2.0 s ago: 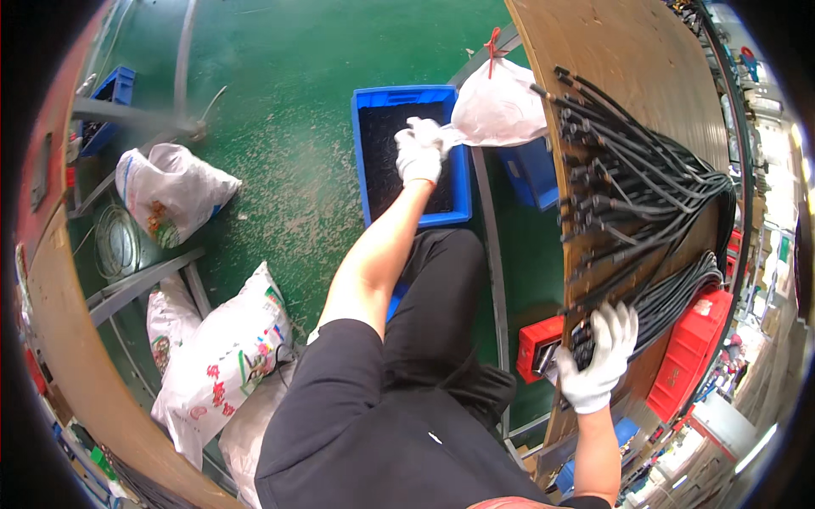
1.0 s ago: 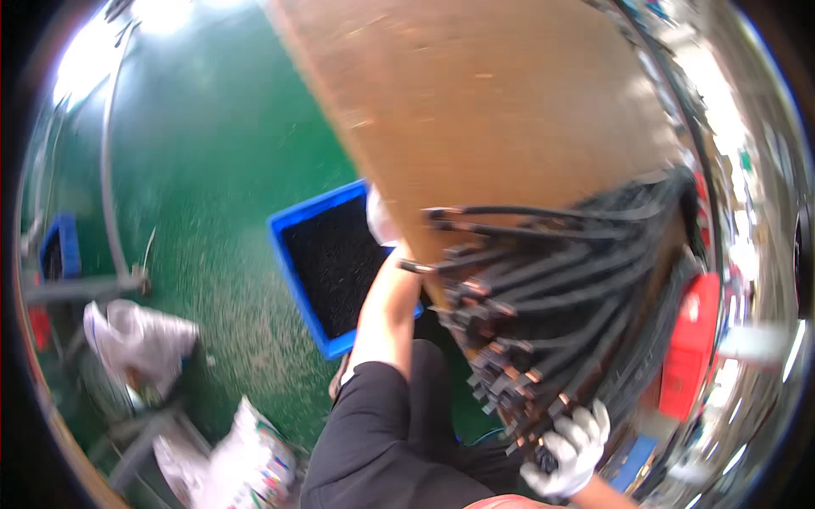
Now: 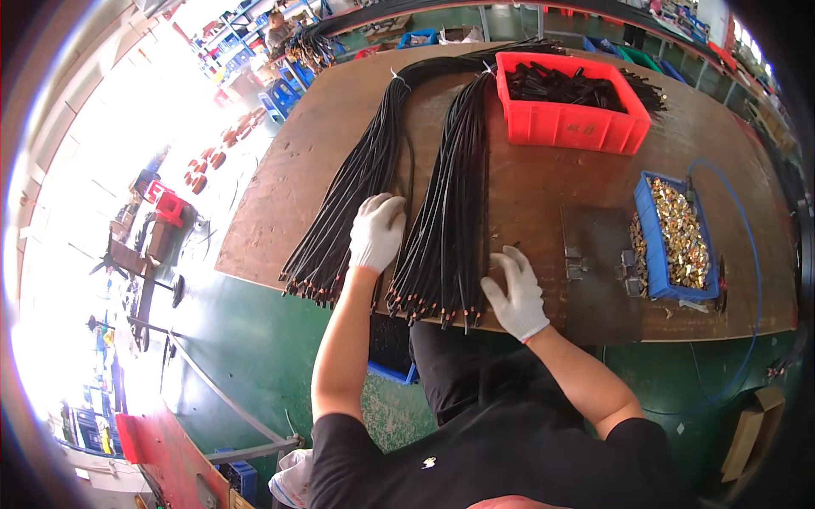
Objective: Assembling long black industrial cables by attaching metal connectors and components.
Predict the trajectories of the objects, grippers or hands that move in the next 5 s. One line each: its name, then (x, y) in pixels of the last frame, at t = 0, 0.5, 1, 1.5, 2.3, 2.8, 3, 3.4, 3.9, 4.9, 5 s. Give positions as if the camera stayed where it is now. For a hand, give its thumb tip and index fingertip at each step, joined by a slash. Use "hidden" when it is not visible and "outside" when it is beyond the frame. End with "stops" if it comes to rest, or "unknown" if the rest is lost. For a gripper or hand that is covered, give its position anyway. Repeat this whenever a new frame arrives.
tied bundle of black cables: (453, 197) (453, 197) (466, 199) (478, 213) (478, 215) (481, 204) (498, 206) (494, 211) (471, 218) (473, 196) (469, 187)
left hand: (404, 215)/(404, 200) (362, 219)/(365, 206) (478, 223)/(435, 208) (478, 249)/(455, 253) (509, 276)/(480, 255) (480, 194)/(450, 187) (496, 201)/(455, 184) (485, 206)/(451, 179) (442, 237)/(428, 225) (492, 275)/(472, 277) (487, 274)/(464, 277)
right hand: (491, 281)/(501, 256) (481, 286)/(492, 259) (488, 266)/(495, 244) (494, 282)/(507, 254) (495, 200)/(517, 205) (482, 236)/(514, 186) (509, 226)/(529, 192) (498, 232)/(524, 193) (488, 249)/(519, 215) (496, 262)/(500, 271) (498, 259)/(497, 270)

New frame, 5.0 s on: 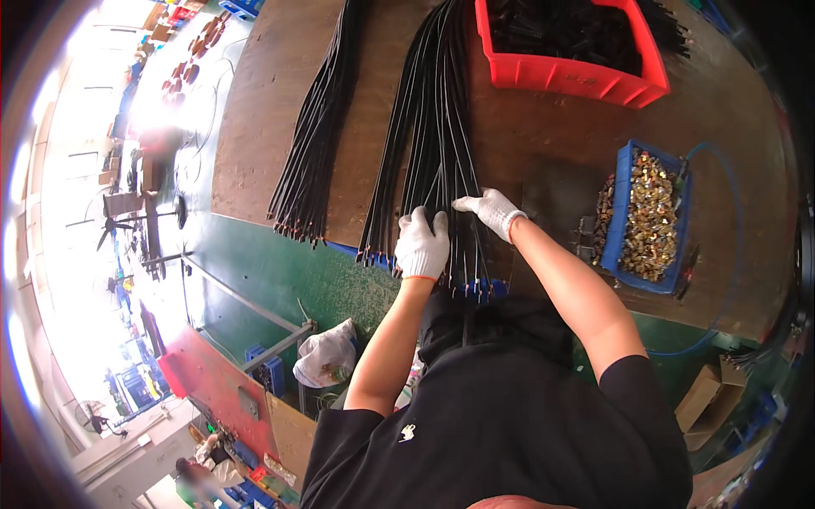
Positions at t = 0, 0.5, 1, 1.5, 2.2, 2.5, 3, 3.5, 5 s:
tied bundle of black cables: (433, 127) (431, 127) (439, 133) (441, 128) (430, 127) (439, 136) (438, 133) (438, 131) (442, 142)
left hand: (447, 216)/(429, 213) (451, 210)/(448, 233) (465, 222)/(429, 203) (458, 221)/(441, 220) (466, 223)/(458, 229) (461, 221)/(452, 228) (456, 227)/(444, 216) (471, 228)/(454, 219) (479, 200)/(459, 197)
right hand: (458, 202)/(462, 204) (457, 235)/(452, 230) (485, 220)/(505, 207) (481, 232)/(488, 227) (485, 218)/(478, 194) (489, 191)/(504, 165) (490, 208)/(502, 187) (488, 215)/(500, 201) (481, 225)/(484, 210)

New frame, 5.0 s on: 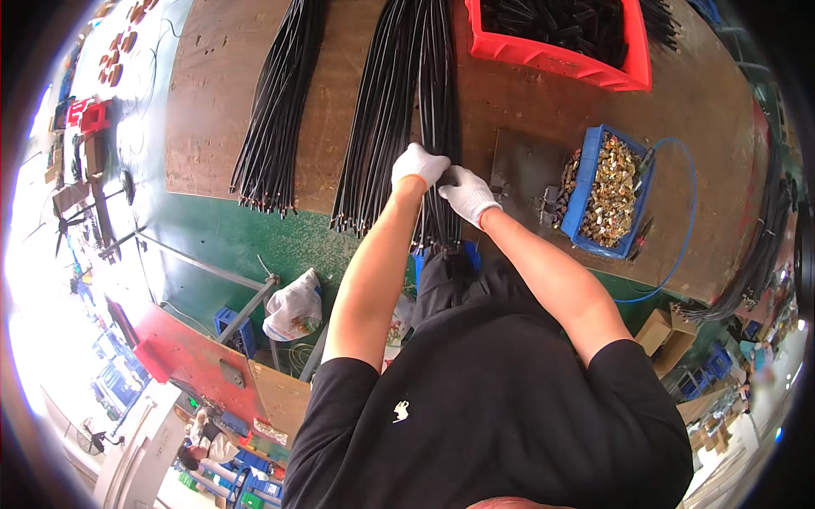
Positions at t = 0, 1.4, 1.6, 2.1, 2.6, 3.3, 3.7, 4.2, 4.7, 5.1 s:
tied bundle of black cables: (407, 104) (402, 103) (403, 98) (400, 86) (397, 84) (405, 97) (405, 94) (400, 90) (404, 87) (406, 87)
handful of black rubber sleeves: hidden hidden hidden hidden hidden hidden outside (525, 26) (520, 14) (557, 18)
left hand: (445, 163)/(424, 158) (404, 194)/(382, 178) (446, 192)/(414, 170) (439, 181)/(419, 174) (432, 186)/(431, 178) (445, 189)/(442, 184) stops
right hand: (447, 188)/(449, 171) (442, 187)/(458, 187) (454, 192)/(460, 189) (533, 155)/(531, 147) (546, 22)/(554, 22) (507, 1)/(546, 13) (528, 11)/(540, 8) (522, 6)/(523, 10) (509, 20)/(520, 11) (547, 10)/outside

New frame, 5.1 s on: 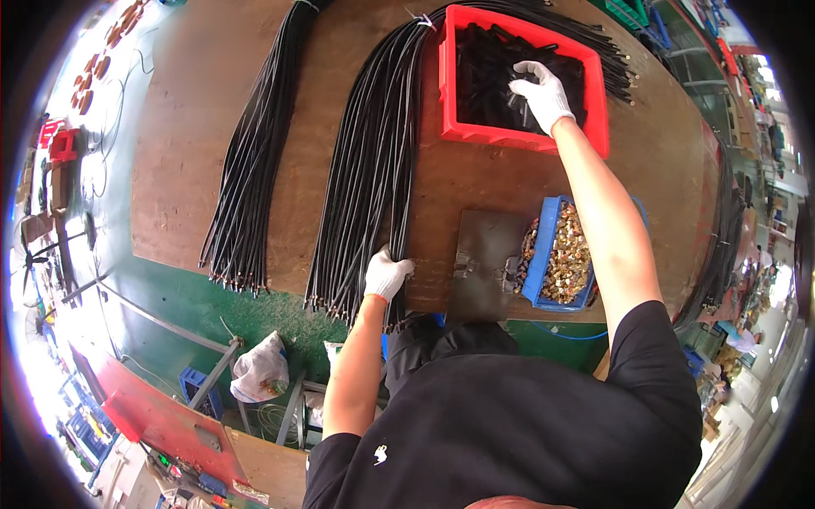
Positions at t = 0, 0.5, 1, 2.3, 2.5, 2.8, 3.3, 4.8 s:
tied bundle of black cables: (372, 163) (371, 172) (380, 212) (375, 211) (378, 210) (375, 209) (376, 211) (377, 219)
handful of black rubber sleeves: (522, 92) (484, 249) (468, 335) (452, 309) (446, 267) (452, 271) (445, 290) (466, 336)
left hand: (412, 265)/(408, 258) (416, 261)/(417, 260) (431, 285)/(430, 279) (419, 286)/(418, 282) (420, 285)/(421, 280) (424, 283)/(426, 280) (431, 284)/(432, 277) (439, 278)/(435, 277)
right hand: (514, 84)/(515, 68) (485, 256)/(475, 244) (483, 347)/(469, 344) (445, 308)/(430, 297) (439, 262)/(423, 243) (440, 265)/(437, 244) (429, 270)/(434, 258) (447, 326)/(444, 316)

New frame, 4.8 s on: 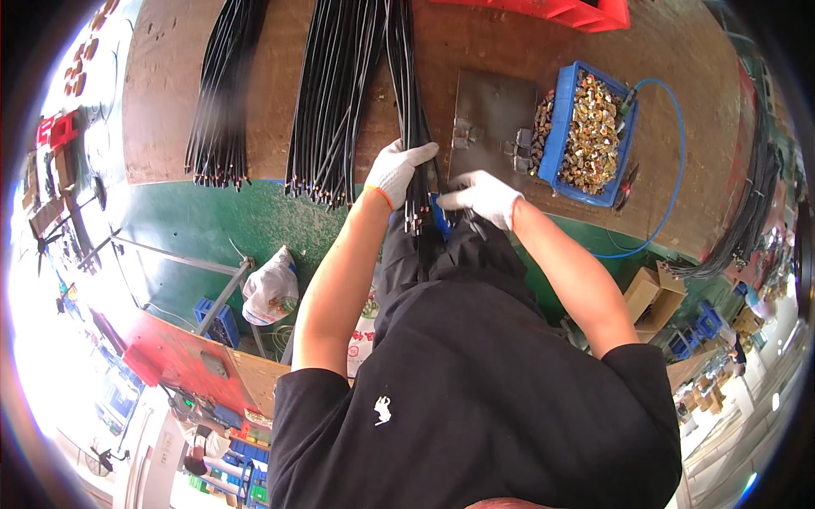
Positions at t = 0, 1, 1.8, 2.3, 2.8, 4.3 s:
handful of black rubber sleeves: (469, 219) (448, 176) (469, 233) (457, 190) (440, 139) (462, 228)
right hand: (443, 203)/(443, 196) (435, 144)/(431, 142) (466, 241)/(465, 222) (438, 171)/(441, 167) (425, 113)/(427, 108) (457, 242)/(462, 229)

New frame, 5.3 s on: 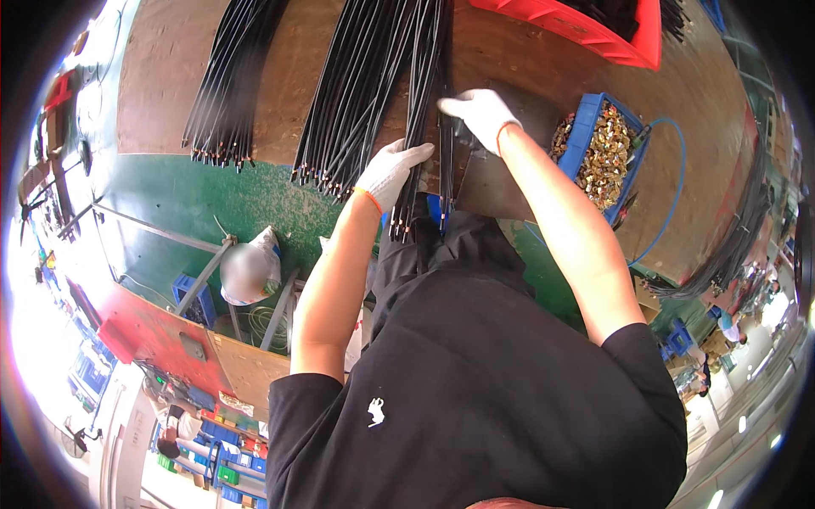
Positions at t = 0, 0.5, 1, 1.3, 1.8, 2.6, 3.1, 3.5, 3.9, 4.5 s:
handful of black rubber sleeves: (458, 127) (460, 170) (472, 208) (468, 234) (466, 235) (456, 127) (465, 178) (474, 203) (480, 225) hidden
left hand: (433, 147)/(433, 152) (440, 144)/(446, 145) (441, 153)/(443, 147) (449, 152)/(447, 148) (453, 153)/(451, 149) (438, 145)/(438, 150) (441, 149)/(446, 146) (445, 152)/(446, 149) (452, 149)/(451, 146) (435, 145)/(435, 153)
right hand: (443, 108)/(449, 115) (448, 135)/(443, 135) (467, 219)/(469, 197) (465, 250)/(464, 225) (460, 252)/(459, 238) (454, 105)/(448, 102) (461, 154)/(448, 152) (470, 214)/(470, 193) (478, 240)/(480, 219) (449, 143)/(461, 135)

